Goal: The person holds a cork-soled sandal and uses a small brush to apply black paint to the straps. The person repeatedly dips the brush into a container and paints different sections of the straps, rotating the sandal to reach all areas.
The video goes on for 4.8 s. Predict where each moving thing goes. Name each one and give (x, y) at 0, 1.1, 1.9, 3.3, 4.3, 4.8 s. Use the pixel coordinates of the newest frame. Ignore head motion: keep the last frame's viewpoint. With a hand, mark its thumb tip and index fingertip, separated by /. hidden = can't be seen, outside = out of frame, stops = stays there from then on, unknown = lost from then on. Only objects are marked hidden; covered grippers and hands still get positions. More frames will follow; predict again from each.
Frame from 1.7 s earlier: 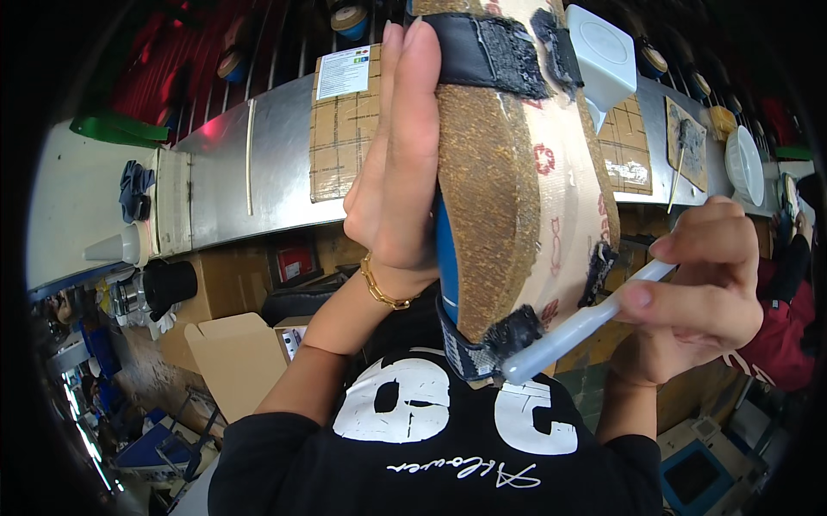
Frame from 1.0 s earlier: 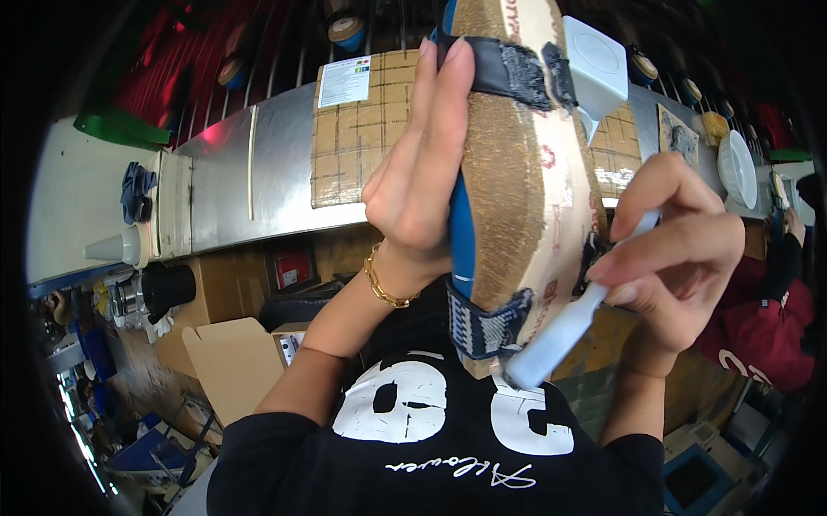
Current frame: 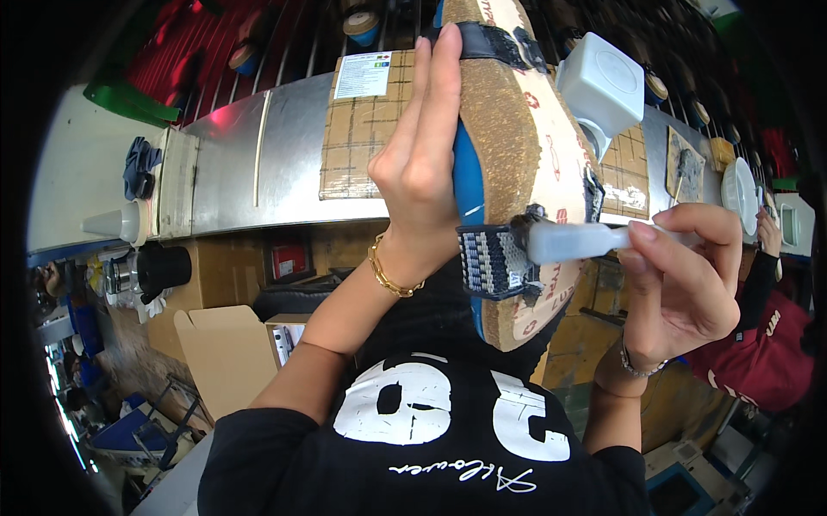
cork-soled sandal on blue last: (519, 168) (501, 145) (482, 169) (440, 147) (532, 206) (567, 204)
small white brush with black bristles: (597, 239) (545, 321) (556, 297) (630, 164) (624, 198) (649, 163)
left hand: (506, 119)/(448, 33) (488, 121)/(408, 31) (483, 131)/(446, 53) (367, 146)/(407, 90) (461, 135)/(540, 146) (515, 180)/(560, 191)
right hand: (601, 243)/(631, 220) (555, 315)/(558, 319) (582, 303)/(585, 280) (642, 174)/(644, 168) (641, 208)/(659, 185) (665, 193)/(681, 168)

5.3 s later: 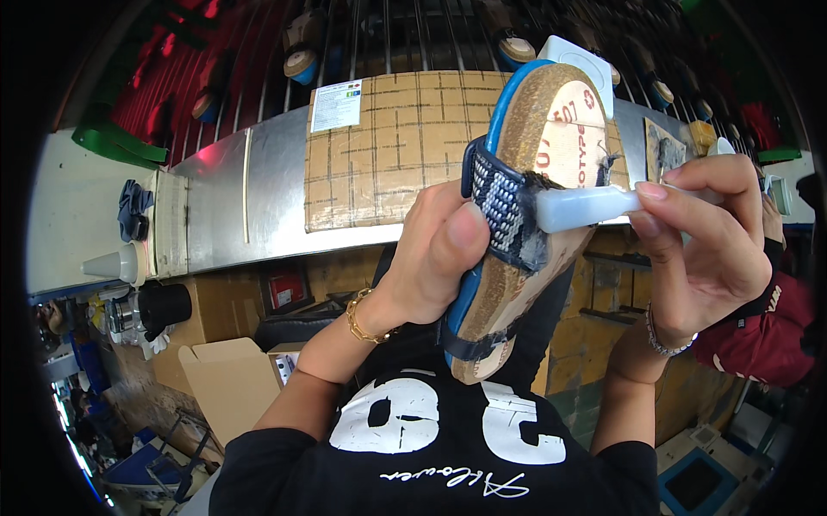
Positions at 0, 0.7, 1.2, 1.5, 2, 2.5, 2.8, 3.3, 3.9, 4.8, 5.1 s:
cork-soled sandal on blue last: (527, 222) (522, 221) (507, 206) (511, 214) (504, 228) (489, 215) (488, 218) (463, 206) (471, 196) (409, 175) (374, 168)
small white brush with black bristles: (607, 203) (590, 156) (572, 183) (580, 175) (571, 217) (552, 275) (551, 283) (531, 178) (547, 244) (544, 251) (535, 284)
left hand: (456, 210)/(526, 208) (401, 136)/(537, 157) (404, 122)/(522, 126) (405, 125)/(526, 122) (389, 117)/(536, 119) (337, 122)/(467, 96) (315, 144)/(437, 102) (311, 119)/(466, 81) (345, 94)/(475, 80) (310, 152)/(331, 98) (333, 177)/(225, 163)
right hand: (629, 219)/(643, 185) (611, 182)/(617, 148) (591, 220)/(609, 195) (604, 194)/(615, 165) (593, 222)/(598, 190) (583, 276)/(580, 242) (578, 293)/(574, 247) (564, 186)/(563, 157) (562, 247)/(571, 221) (562, 252)/(567, 226) (556, 298)/(558, 273)

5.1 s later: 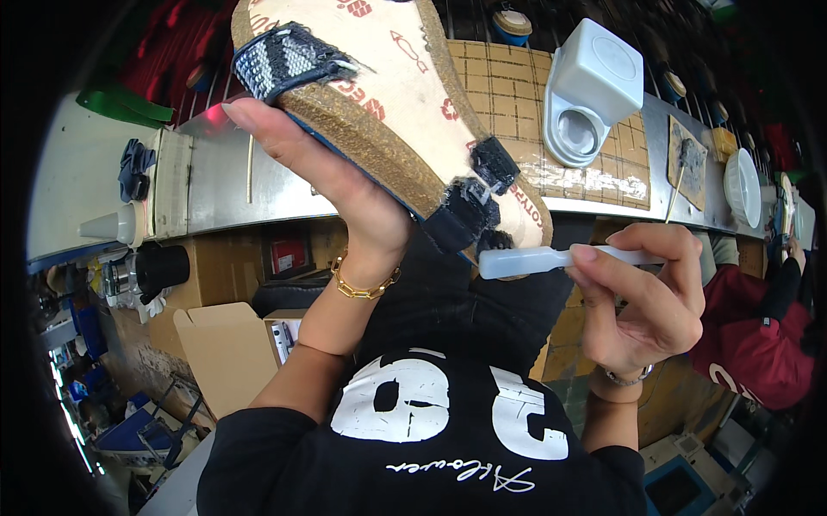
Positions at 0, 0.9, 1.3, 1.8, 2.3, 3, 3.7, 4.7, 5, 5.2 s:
cork-soled sandal on blue last: (394, 123) (489, 152) (513, 172) (517, 181) (514, 186) (505, 162) outside (349, 4) stops
cork-soled sandal on blue last: (512, 23) (512, 23) (512, 23) (512, 23) (512, 23) (512, 23) (512, 23) outside outside (416, 82)
small white brush with black bristles: (553, 259) (550, 319) (541, 333) (561, 288) (562, 308) (574, 143) (664, 174) (488, 181) (626, 183) (611, 155)
left hand: (349, 127)/(234, 111) (402, 29)/(517, 50) (453, 27)/(559, 69) (478, 40)/(549, 76) (466, 41)/(550, 79) (401, 44)/(521, 68) outside outside/(473, 2) outside (336, 42)/(408, 43)
right hand: (572, 276)/(579, 249) (576, 295)/(571, 287) (575, 305)/(567, 292) (573, 292)/(581, 276) (581, 297)/(587, 278) (614, 161)/(617, 135) (665, 190)/(670, 179) (481, 203)/(511, 165) (627, 188)/(612, 185) (632, 170)/(633, 155)

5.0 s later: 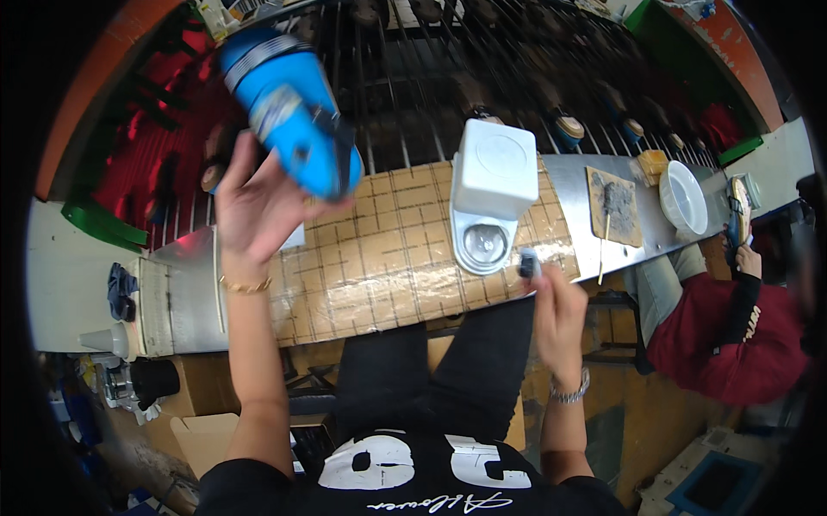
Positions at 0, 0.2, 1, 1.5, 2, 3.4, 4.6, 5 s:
cork-soled sandal on blue last: (291, 114) (297, 269) (322, 337) (420, 339) (432, 348) (397, 340) (397, 331) (378, 336)
small white brush with black bristles: (534, 270) (518, 245) (509, 248) (483, 323) (501, 271) (480, 351) (485, 363) (467, 409)
left hand: (244, 138)/(318, 124) (245, 233)/(310, 203) (370, 304)/(284, 242) (410, 308)/(369, 259) (410, 320)/(402, 272) (383, 310)/(331, 241) (409, 296)/(373, 232) (385, 281)/(326, 234)
right hand: (534, 275)/(521, 276) (541, 253)/(539, 238) (523, 253)/(517, 254) (511, 323)/(511, 307) (533, 288)/(533, 273) (503, 340)/(502, 319) (505, 364)/(508, 338) (491, 400)/(484, 398)

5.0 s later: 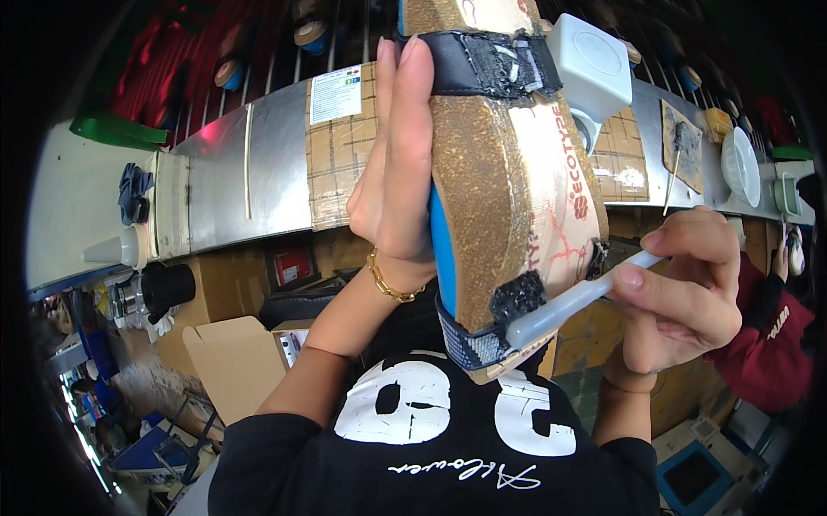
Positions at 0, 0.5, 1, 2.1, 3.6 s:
cork-soled sandal on blue last: (507, 174) (525, 194) (489, 153) (510, 168) (464, 139)
small white brush with black bristles: (579, 297) (581, 274) (570, 172) (588, 276) (530, 264)
left hand: (492, 130)/(434, 58) (526, 149)/(477, 53) (491, 116)/(406, 34) (480, 111)/(431, 32) (451, 108)/(402, 41)
right hand: (600, 291)/(614, 278) (615, 268)/(615, 246) (599, 188)/(602, 164) (602, 271)/(613, 242) (562, 294)/(550, 284)

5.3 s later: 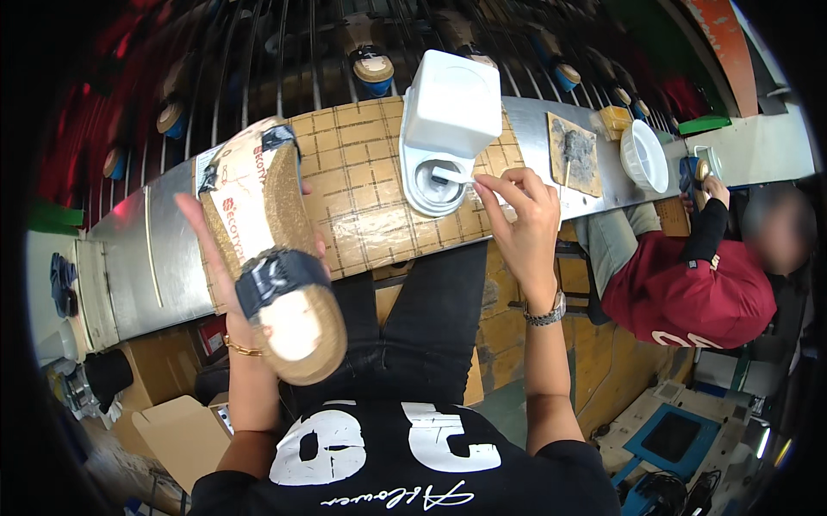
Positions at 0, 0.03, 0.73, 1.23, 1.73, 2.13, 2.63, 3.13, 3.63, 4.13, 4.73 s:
cork-soled sandal on blue last: (269, 245) (264, 247) (373, 247) (399, 262) (396, 273) (395, 267) (354, 254) (363, 254) (365, 266) (359, 273) (347, 265)
small white brush with black bristles: (459, 178) (457, 178) (486, 187) (470, 193) (469, 246) (469, 273) (427, 252) (440, 219) (434, 207) (426, 260) (425, 309)
left hand: (179, 210)/(288, 170) (182, 202)/(301, 172) (279, 192)/(375, 176) (299, 269)/(423, 229) (283, 271)/(424, 243) (278, 259)/(428, 243) (235, 180)/(384, 154) (249, 207)/(395, 187) (238, 197)/(398, 160) (217, 178)/(402, 150) (193, 186)/(361, 132)
right hand: (484, 192)/(486, 184) (482, 192)/(484, 185) (509, 202)/(518, 179) (503, 212)/(511, 187) (493, 247)/(502, 223) (498, 276)/(495, 245) (450, 249)/(451, 222) (473, 255)/(474, 235) (464, 213)/(467, 190) (462, 255)/(451, 237) (464, 311)/(441, 279)

